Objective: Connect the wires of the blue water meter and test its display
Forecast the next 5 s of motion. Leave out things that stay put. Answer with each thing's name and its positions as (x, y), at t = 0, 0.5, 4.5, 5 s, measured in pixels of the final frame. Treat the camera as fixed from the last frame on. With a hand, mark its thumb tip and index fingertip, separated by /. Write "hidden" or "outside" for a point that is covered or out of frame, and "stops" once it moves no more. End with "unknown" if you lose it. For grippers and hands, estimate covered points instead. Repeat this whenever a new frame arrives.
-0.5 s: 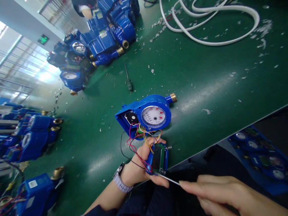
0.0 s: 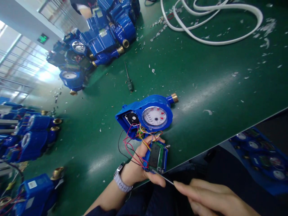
LCD circuit board in blue housing: (157, 157) (163, 160) stops
left hand: (165, 197)/(157, 138) (173, 201)/(165, 139) (170, 201)/(164, 141) (169, 199)/(166, 140)

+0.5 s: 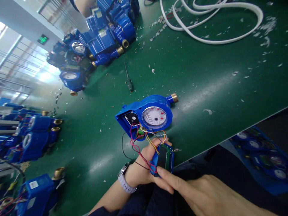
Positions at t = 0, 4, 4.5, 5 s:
left hand: (173, 201)/(165, 139) (170, 201)/(164, 141) (170, 200)/(166, 140) (165, 200)/(165, 144)

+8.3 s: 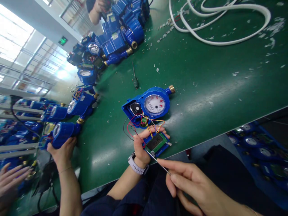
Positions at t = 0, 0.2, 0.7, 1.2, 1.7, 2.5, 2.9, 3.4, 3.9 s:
LCD circuit board in blue housing: (157, 144) (156, 145) (157, 145) (158, 143) (159, 145) (161, 147) (161, 146) (161, 145) (164, 141)
screwdriver with thin metal shaft: (166, 170) (155, 159) (158, 163) (161, 166) (164, 168) (168, 169) (167, 171) (166, 170) (165, 168)
left hand: (135, 134)/(162, 131) (136, 134)/(163, 130) (136, 134)/(160, 130) (137, 135)/(162, 130) (137, 140)/(162, 132) (138, 143)/(165, 132) (137, 144)/(164, 132) (137, 144)/(163, 130) (139, 138)/(161, 127)
right hand: (166, 173)/(152, 162) (167, 177)/(152, 161) (165, 175)/(151, 157) (161, 168)/(150, 150) (169, 168)/(151, 155) (171, 174)/(154, 159) (169, 173)/(155, 156) (171, 175)/(154, 153) (165, 172)/(154, 150)

